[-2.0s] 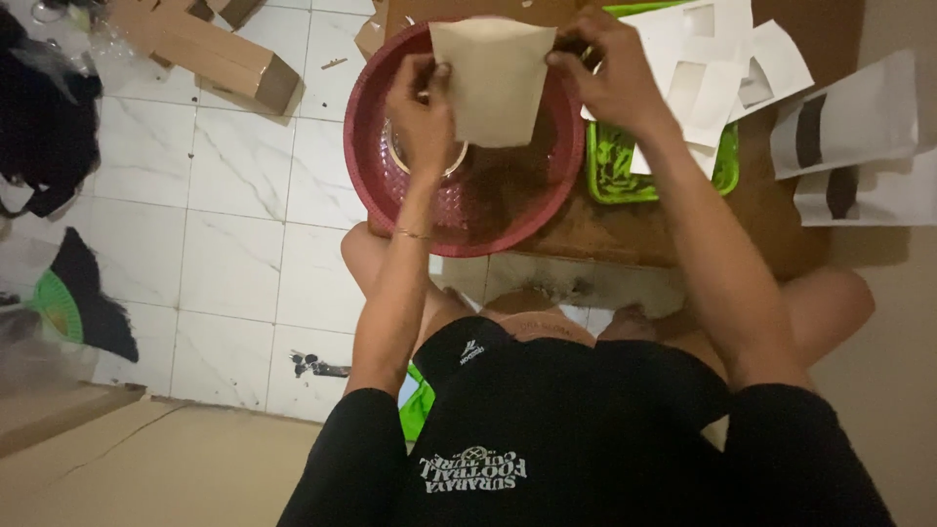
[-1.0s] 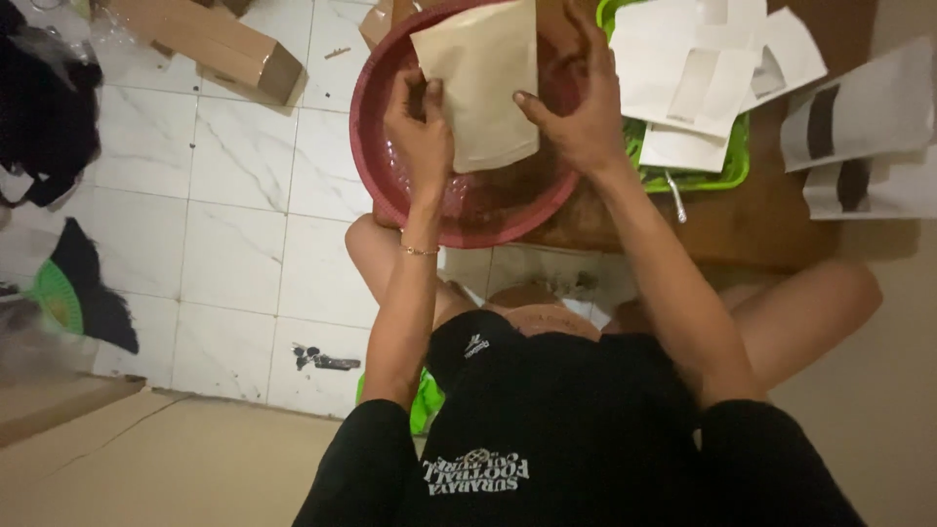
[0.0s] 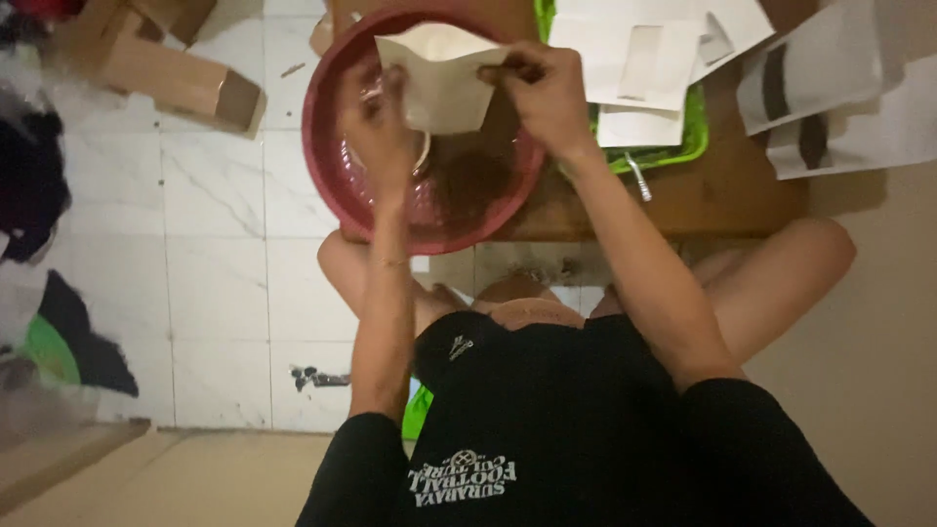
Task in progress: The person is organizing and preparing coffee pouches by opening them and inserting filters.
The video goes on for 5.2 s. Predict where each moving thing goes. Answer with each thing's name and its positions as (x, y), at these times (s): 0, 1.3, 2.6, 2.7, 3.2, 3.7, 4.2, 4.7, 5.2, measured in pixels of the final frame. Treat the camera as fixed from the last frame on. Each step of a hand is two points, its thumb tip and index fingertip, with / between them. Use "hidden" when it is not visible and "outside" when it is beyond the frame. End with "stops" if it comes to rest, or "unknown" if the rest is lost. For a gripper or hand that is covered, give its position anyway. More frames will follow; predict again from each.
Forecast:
white paper pouch: (442, 78) (675, 40) stops
white windowed coffee pouch: hidden hidden (857, 117) (856, 139) (697, 254) (512, 267) (488, 278) (456, 316) (458, 314)
left hand: (393, 77)/(385, 67) (822, 112)/(900, 65) (851, 118)/(872, 107) (866, 132)/(885, 120) (755, 232)/(758, 222) (514, 257)/(506, 225) (466, 259)/(457, 252) (469, 276)/(475, 276) (489, 260)/(493, 267)
right hand: (500, 66)/(499, 67) (804, 272)/(809, 250) (845, 252)/(838, 234) (865, 251)/(869, 227) (675, 303)/(689, 193) (552, 310)/(499, 185) (506, 308)/(462, 218) (521, 298)/(492, 265) (516, 261)/(500, 243)

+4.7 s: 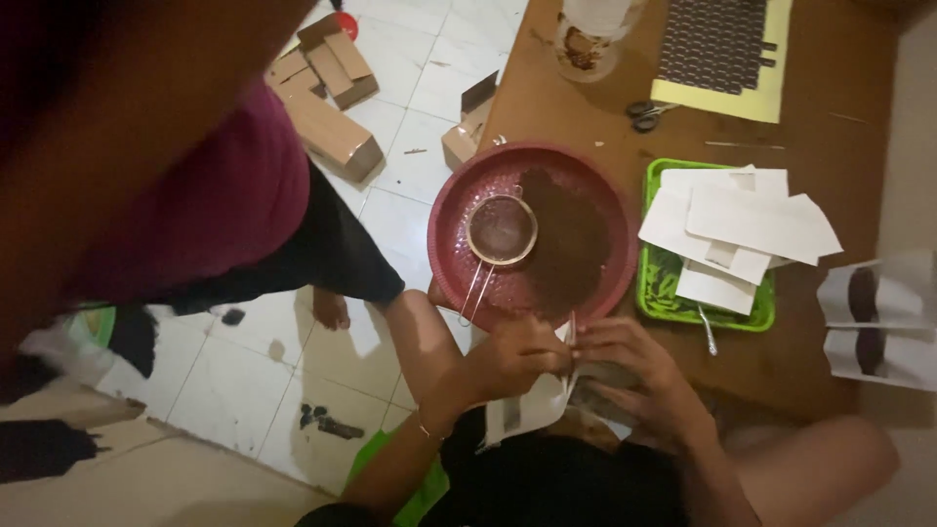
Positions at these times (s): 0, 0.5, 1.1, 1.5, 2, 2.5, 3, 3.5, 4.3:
white windowed coffee pouch: (533, 392) (533, 391) (522, 395) (563, 426) (540, 443) (561, 450) (537, 471) (549, 457) (595, 281)
left hand: (557, 360)/(564, 362) (576, 351)/(579, 358) (589, 361)/(580, 373) (585, 368)/(584, 376) (569, 429)/(573, 427) (570, 427)/(583, 434) (559, 457)/(564, 459) (547, 440)/(569, 443) (558, 282)/(567, 275)
right hand: (594, 395)/(579, 357) (596, 361)/(590, 340) (610, 380)/(583, 355) (599, 370)/(592, 356) (593, 424)/(594, 418) (604, 434)/(604, 427) (598, 463)/(588, 451) (628, 451)/(602, 429) (637, 323)/(586, 313)

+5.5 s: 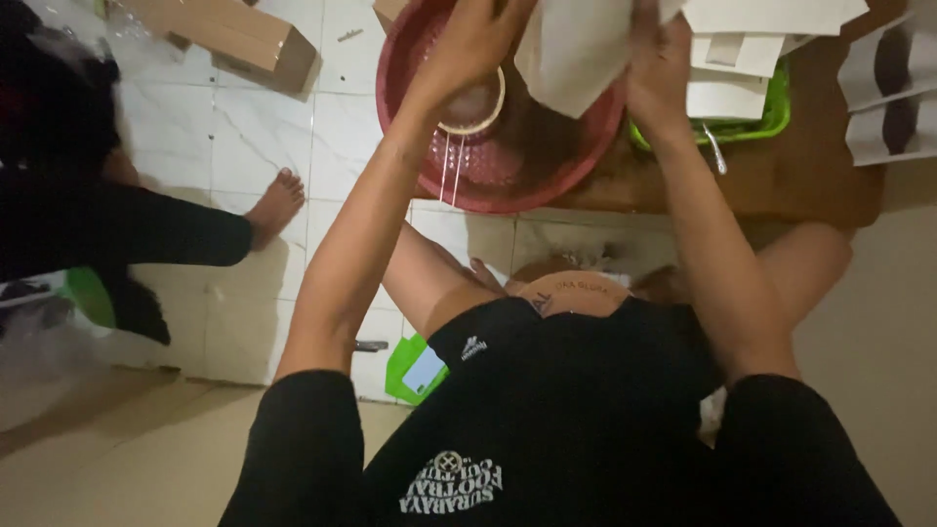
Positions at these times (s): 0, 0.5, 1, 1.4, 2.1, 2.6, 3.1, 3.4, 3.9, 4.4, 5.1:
white windowed coffee pouch: (578, 51) (553, 42) (531, 83) (520, 85) (508, 84) (509, 93) (505, 72) (516, 92) (507, 70) (503, 61) (522, 91)
left hand: (530, 3)/outside outside (488, 74)/(492, 60) (475, 89)/(476, 73) (453, 90)/(455, 78) (453, 89)/(460, 84) (452, 90)/(458, 84) (462, 94)/(463, 82) (464, 86)/(460, 70) (465, 85)/(462, 67) (487, 111)/(469, 75)
right hand: (653, 3)/(626, 14) outside (579, 56)/(573, 48) (562, 70)/(558, 61) (566, 79)/(578, 54) (536, 118)/(554, 108) (525, 118)/(543, 75) (559, 77)/(573, 48) (564, 73)/(560, 61) (554, 61)/(557, 52) (578, 79)/(580, 71)

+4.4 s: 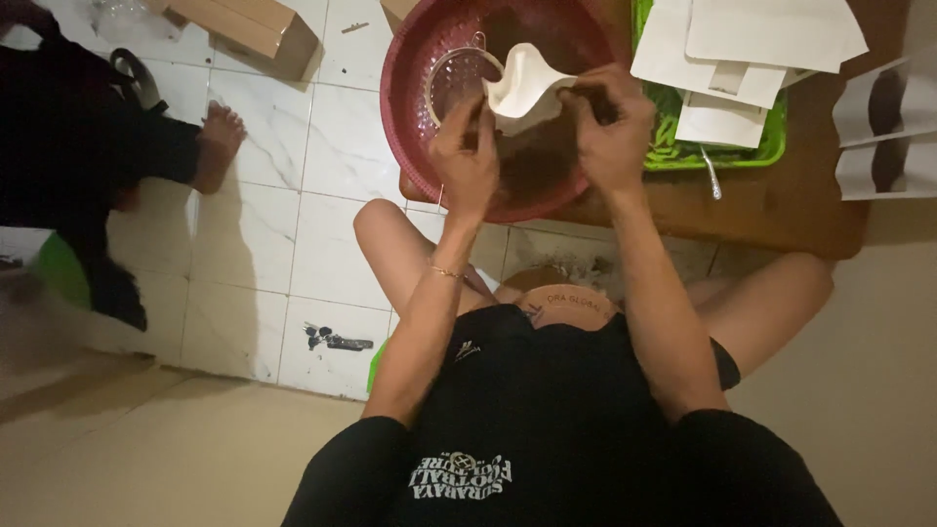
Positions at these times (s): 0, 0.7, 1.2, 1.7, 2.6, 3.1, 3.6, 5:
white windowed coffee pouch: (524, 88) (542, 120) (538, 106) (536, 112) (541, 114) (540, 121) (546, 128) (571, 104)
left hand: (485, 109)/(482, 91) (506, 138)/(489, 101) (492, 134)/(493, 119) (485, 133)/(486, 117) (490, 135)/(493, 123) (480, 146)/(485, 128) (490, 144)/(496, 136) (534, 162)/(540, 194)
right hand: (574, 90)/(578, 83) (598, 111)/(601, 103) (564, 140)/(581, 139) (585, 128)/(604, 130) (595, 145)/(619, 90) (593, 157)/(607, 147) (565, 167)/(587, 148) (598, 176)/(589, 190)

